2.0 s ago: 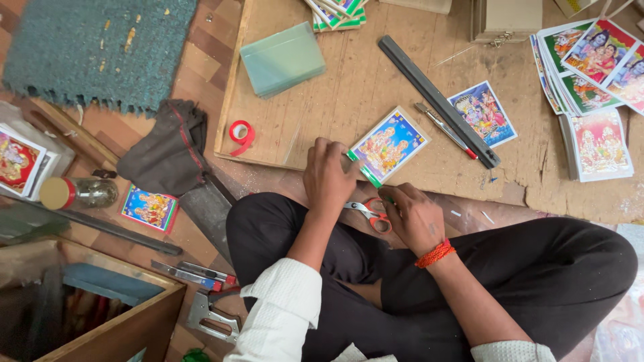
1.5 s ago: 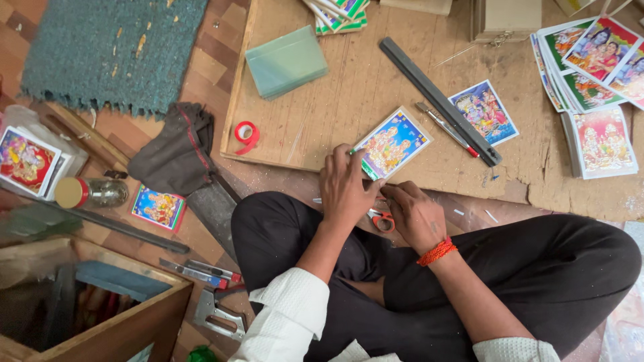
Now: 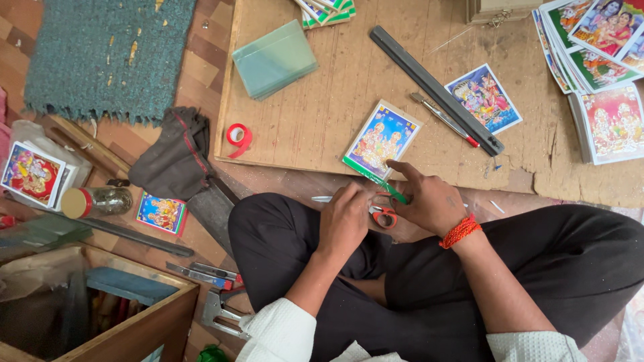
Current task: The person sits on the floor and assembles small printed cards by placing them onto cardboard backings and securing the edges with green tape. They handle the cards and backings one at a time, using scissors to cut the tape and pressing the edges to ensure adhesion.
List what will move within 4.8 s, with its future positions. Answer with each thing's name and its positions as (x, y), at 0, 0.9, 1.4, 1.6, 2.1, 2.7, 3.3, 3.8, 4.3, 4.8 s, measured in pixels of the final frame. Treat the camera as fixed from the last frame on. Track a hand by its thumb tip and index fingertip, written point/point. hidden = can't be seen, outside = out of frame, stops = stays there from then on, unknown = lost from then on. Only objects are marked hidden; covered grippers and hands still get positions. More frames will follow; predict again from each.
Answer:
blue deity card on backing: (381, 141) (382, 143) (371, 141) (374, 155) (395, 148) (395, 148) (397, 144) (389, 143) (384, 142) (387, 150)
green tape roll: (401, 197) (383, 212) (415, 194) (412, 194) (393, 185) (399, 203) (401, 202) (380, 190) stops
left hand: (366, 201)/(373, 193) (363, 129)/(384, 113) (340, 142)/(327, 129) (341, 176)/(330, 153) (379, 198)/(379, 182) (354, 150)/(350, 149) (357, 148)/(353, 146) (341, 154)/(340, 139) (356, 176)/(349, 165) (351, 156)/(342, 149)
right hand: (393, 203)/(389, 161) (377, 222)/(375, 191) (418, 195)/(423, 156) (415, 191)/(418, 158) (389, 198)/(393, 177) (385, 207)/(389, 196) (384, 202)/(391, 193) (402, 177)/(406, 151) (373, 187)/(370, 150) (375, 199)/(361, 173)

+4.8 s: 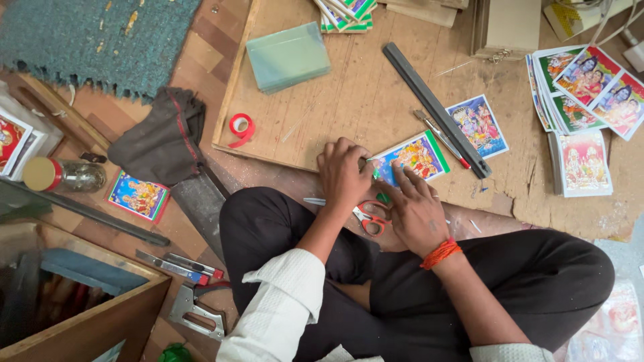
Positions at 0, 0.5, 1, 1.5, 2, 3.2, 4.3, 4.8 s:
blue deity card on backing: (411, 161) (412, 166) (407, 172) (407, 168) (412, 167) (407, 166) (372, 54) outside
green tape roll: (382, 198) (382, 198) (386, 220) (397, 217) (403, 219) (399, 221) (471, 182) (464, 180)
left hand: (372, 162)/(366, 155) (386, 198)/(381, 159) (370, 182)/(374, 169) (309, 131)/(309, 129) (349, 163)/(347, 156) (386, 206)/(390, 200) (384, 56)/(382, 60) (495, 15)/(487, 6)
right hand: (393, 206)/(383, 180) (406, 208)/(401, 167) (377, 227)/(407, 200) (394, 223)/(408, 186) (411, 227)/(424, 188) (408, 231)/(426, 184) (505, 183)/(519, 152) (506, 169)/(513, 151)

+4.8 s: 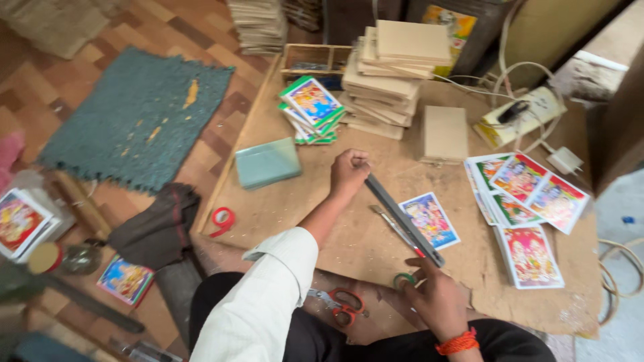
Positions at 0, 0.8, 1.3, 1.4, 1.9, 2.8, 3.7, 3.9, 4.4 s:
plain cardboard backing: (445, 132) (454, 140) (325, 267) (317, 266) (309, 270) (300, 275) (281, 242) (289, 248) (305, 245)
red deity card: (530, 256) (530, 256) (515, 256) (515, 256) (524, 258) (530, 247) (342, 256) (328, 250) (328, 248)
left hand: (375, 154)/(370, 147) (434, 148)/(429, 148) (292, 268)/(292, 263) (282, 269)/(279, 259) (290, 295)/(282, 266) (274, 286)/(268, 266) (259, 263)/(251, 239) (267, 265)/(257, 234) (275, 255)/(264, 229)
right hand: (401, 282)/(410, 264) (437, 276)/(437, 260) (503, 293)/(530, 270) (492, 301)/(521, 277) (484, 301)/(516, 282) (507, 287)/(515, 289) (303, 255)/(306, 238) (302, 237)/(305, 216) (327, 249)/(340, 241)

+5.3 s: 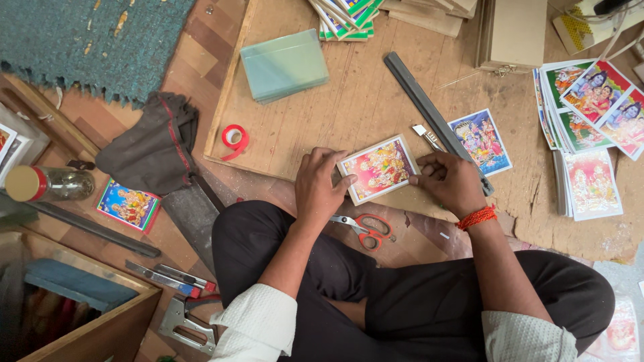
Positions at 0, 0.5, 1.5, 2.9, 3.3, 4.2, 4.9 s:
green tape roll: (446, 207) (446, 207) (393, 226) (365, 226) stops
plain cardboard backing: (378, 168) (379, 167) (375, 175) (375, 175) (375, 175) (377, 182) (378, 191)
red deity card: (378, 170) (379, 169) (375, 176) (375, 176) (375, 176) (378, 183) (378, 192)
left hand: (355, 178)/(345, 151) (350, 169)/(342, 148) (380, 262)/(377, 246) (332, 171)/(328, 170) (330, 170)/(326, 169) (352, 221)/(343, 177) (313, 178)/(310, 172)
right hand: (411, 183)/(421, 163) (423, 169)/(424, 161) (391, 245)/(396, 232) (355, 233)/(355, 216) (352, 230)/(353, 213) (358, 248)/(354, 231) (367, 259)/(387, 216)

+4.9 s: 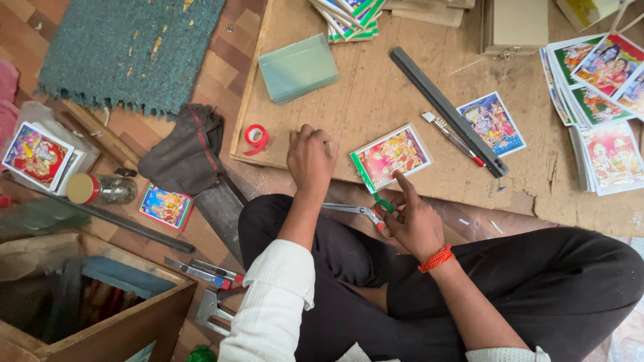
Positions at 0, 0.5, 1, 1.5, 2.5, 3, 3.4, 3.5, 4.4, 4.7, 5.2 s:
green tape roll: (384, 207) (383, 209) (385, 213) (410, 196) (383, 242) (406, 209) (402, 214) (404, 218) (412, 210) (406, 209) hidden
plain cardboard backing: (390, 158) (395, 155) (394, 153) (389, 155) (411, 164) (403, 157) (403, 157) (403, 157) (403, 157) (403, 157) (392, 160)
red deity card: (390, 159) (395, 156) (394, 154) (389, 156) (411, 164) (403, 157) (403, 157) (403, 157) (403, 157) (403, 157) (392, 160)
left hand: (329, 146)/(325, 140) (363, 199)/(366, 194) (363, 196)/(371, 189) (350, 174)/(350, 164) (381, 196)/(403, 174) (395, 214)/(395, 202) (390, 205)/(390, 207) (381, 191)/(376, 194) (369, 168)/(364, 170) (366, 171)/(360, 168) (374, 199)/(352, 167)
right hand: (382, 214)/(398, 174) (382, 216)/(403, 167) (381, 219)/(400, 168) (416, 196)/(433, 157) (391, 242)/(396, 200) (410, 213)/(414, 203) (409, 215)/(411, 201) (405, 221)/(405, 208) (412, 210)/(407, 201) (408, 214)/(406, 205) (397, 173)/(413, 129)

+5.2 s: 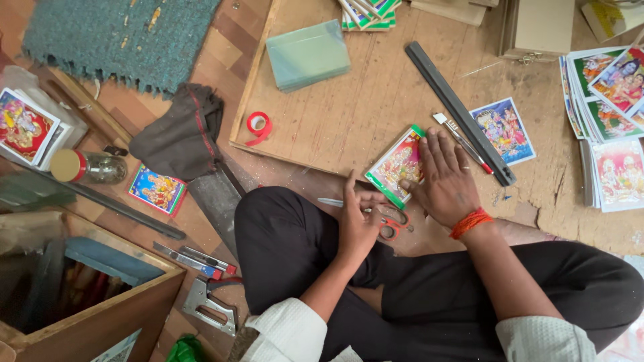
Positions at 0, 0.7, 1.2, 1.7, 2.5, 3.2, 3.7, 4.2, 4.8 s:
green tape roll: hidden hidden (402, 223) (402, 223) (411, 249) (415, 233) (420, 232) (419, 236) (483, 211)
plain cardboard backing: (401, 166) (399, 170) (405, 180) (411, 189) (417, 205) (419, 196) (422, 190) (423, 188) (428, 185)
red deity card: (401, 166) (399, 170) (405, 180) (411, 189) (417, 205) (419, 196) (422, 190) (423, 188) (428, 185)
left hand: (379, 206)/(359, 171) (365, 201)/(357, 175) (367, 185)/(359, 187) (400, 231)/(370, 198) (381, 209)/(374, 206) (341, 179)/(337, 179) (403, 249)/(410, 243) (409, 246)/(413, 243) (414, 218)/(392, 186)
right hand: (405, 181)/(427, 137) (374, 230)/(377, 182) (393, 237)/(387, 196) (410, 251)/(403, 197) (410, 275)/(428, 233) (417, 247)/(429, 217) (424, 247)/(432, 211) (424, 248)/(432, 209) (497, 222)/(509, 191)

